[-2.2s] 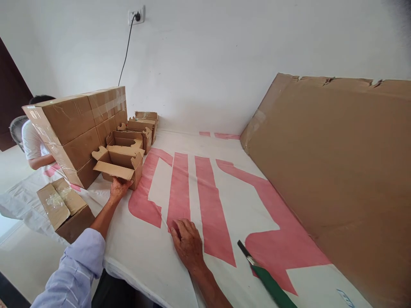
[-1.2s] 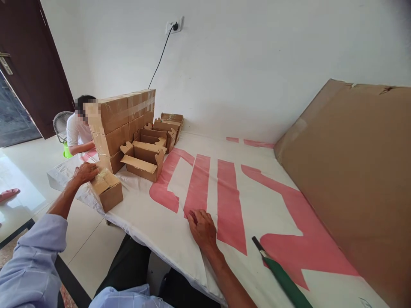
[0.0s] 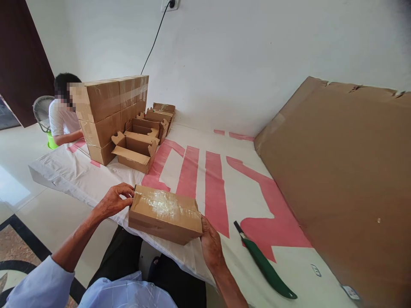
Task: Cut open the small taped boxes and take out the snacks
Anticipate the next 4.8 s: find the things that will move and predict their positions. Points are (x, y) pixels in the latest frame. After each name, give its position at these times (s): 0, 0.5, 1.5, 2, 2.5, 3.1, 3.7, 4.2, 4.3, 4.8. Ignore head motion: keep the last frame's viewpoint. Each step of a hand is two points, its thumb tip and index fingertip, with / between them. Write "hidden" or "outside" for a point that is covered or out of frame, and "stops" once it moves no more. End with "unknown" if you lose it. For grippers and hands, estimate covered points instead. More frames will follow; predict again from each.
small taped cardboard box: (165, 214) (165, 214) (167, 216) (165, 211) (164, 210) (168, 212) (173, 216) stops
green utility knife: (263, 262) (263, 262) (263, 262) (263, 262) (236, 236) (198, 201) (194, 201) (188, 200) stops
left hand: (134, 201)/(137, 201) (133, 205)/(135, 205) (131, 207)/(140, 212) (144, 198)/(143, 202) (145, 190)/(141, 198) (138, 195)/(142, 199) (142, 210)/(151, 200) (143, 209)/(153, 193) (142, 211)/(152, 194) (150, 203)/(152, 203)
right hand: (201, 217)/(189, 210) (201, 220)/(192, 207) (199, 227)/(194, 211) (200, 220)/(193, 205) unknown

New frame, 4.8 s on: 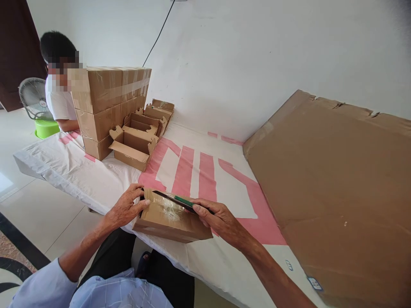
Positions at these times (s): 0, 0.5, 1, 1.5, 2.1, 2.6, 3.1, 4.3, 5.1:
small taped cardboard box: (172, 216) (174, 216) (177, 217) (178, 218) (177, 217) (180, 219) (180, 220) (184, 227) (169, 208)
green utility knife: (188, 204) (196, 202) (201, 203) (197, 202) (193, 196) (187, 198) (192, 200) (299, 257) (218, 199)
left hand: (149, 202)/(151, 202) (152, 217)/(148, 215) (150, 214)/(147, 217) (147, 216)/(153, 215) (146, 216)/(149, 215) (146, 219)/(146, 221) (147, 208)/(145, 214) (157, 201)/(152, 207) (146, 204)/(144, 199)
right hand: (192, 203)/(184, 209) (200, 201)/(204, 217) (207, 200)/(207, 215) (200, 201)/(202, 214) (196, 196)/(218, 201) (188, 199)/(206, 212) (192, 201)/(216, 210) (297, 259)/(317, 289) (195, 198)/(201, 202)

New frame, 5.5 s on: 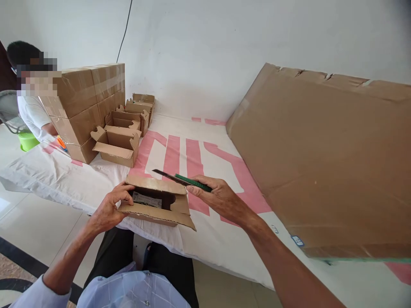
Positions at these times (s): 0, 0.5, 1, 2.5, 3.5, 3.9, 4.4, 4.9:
small taped cardboard box: (155, 203) (156, 204) (154, 204) (160, 210) (161, 210) (157, 209) stops
green utility knife: (191, 181) (221, 203) (229, 218) stops
green drink carton: (147, 200) (147, 200) (147, 200) (145, 207) (157, 191) (155, 179) (157, 153) (154, 153)
left hand: (132, 211)/(132, 209) (127, 222)/(134, 207) (126, 219)/(137, 209) (145, 226)/(143, 183) (150, 204)/(146, 167) (153, 176)/(146, 151) (156, 172)/(157, 142) (153, 170)/(153, 142)
right hand: (186, 186)/(187, 192) (220, 207)/(222, 207) (175, 198)/(172, 184) (154, 211)/(151, 205) (164, 195)/(149, 184) (153, 185)/(146, 178) (154, 167)/(149, 156) (157, 163)/(150, 153)

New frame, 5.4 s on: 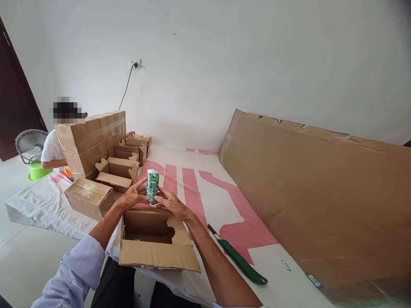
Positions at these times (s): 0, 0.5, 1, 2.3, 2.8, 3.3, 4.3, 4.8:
open small cardboard box: (116, 174) (116, 174) (116, 174) (116, 174) (116, 174) hidden hidden (129, 160)
green drink carton: (152, 187) (153, 188) (152, 188) (170, 187) (169, 196) stops
left hand: (151, 202)/(151, 175) (150, 202)/(150, 177) (149, 202)/(151, 179) (132, 229)/(135, 220) (132, 197)/(127, 192) unknown
right hand: (153, 197)/(148, 187) (154, 197)/(148, 191) (153, 198)/(149, 191) (169, 194)/(167, 189) (168, 203)/(167, 201) (169, 202)/(167, 200) (168, 203)/(167, 202) (166, 205)/(166, 201)

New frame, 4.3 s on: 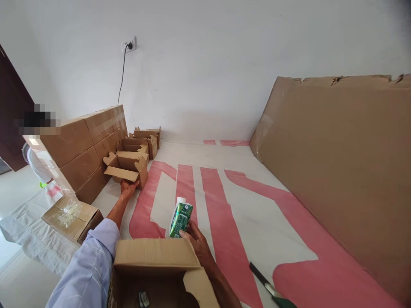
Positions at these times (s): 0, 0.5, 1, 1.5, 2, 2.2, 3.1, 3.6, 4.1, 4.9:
small taped cardboard box: (161, 278) (161, 278) (143, 217) (122, 229) (121, 209) (121, 197) (120, 196) (109, 195) (105, 201) (105, 201)
green drink carton: (180, 219) (178, 219) (185, 220) (140, 199) hidden hidden hidden hidden hidden hidden
small taped cardboard box: (72, 221) (72, 221) (72, 221) (72, 221) (72, 221) (72, 221) (72, 221) (72, 221) (70, 228) (113, 280)
right hand: (179, 230)/(178, 225) (176, 233)/(176, 225) (178, 226)/(177, 220) (143, 213)/(145, 209) (142, 196)/(144, 192) (160, 214)/(158, 210) (182, 245)/(179, 248) (181, 242)/(178, 245) (181, 243)/(179, 246) (174, 277)/(170, 257)

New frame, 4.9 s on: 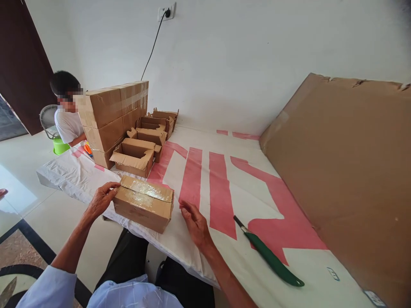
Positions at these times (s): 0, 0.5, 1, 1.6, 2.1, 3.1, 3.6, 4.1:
green utility knife: (267, 254) (267, 254) (267, 254) (267, 254) (267, 254) (267, 251) (219, 208) (175, 199)
small taped cardboard box: (143, 203) (151, 207) (152, 207) (153, 207) (154, 207) (156, 211) (156, 212) (156, 214)
left hand: (117, 189)/(121, 187) (120, 198)/(125, 194) (123, 194)/(124, 193) (125, 199)/(124, 199) (125, 194)/(123, 197) (134, 200)/(136, 200) (132, 204)/(140, 198) (134, 206)/(141, 198)
right hand: (183, 209)/(180, 201) (174, 223)/(176, 205) (174, 223)/(176, 205) (173, 224)/(177, 206) (172, 225)/(177, 206) (265, 253)/(271, 256) (216, 210)/(217, 219) (167, 197)/(175, 208)

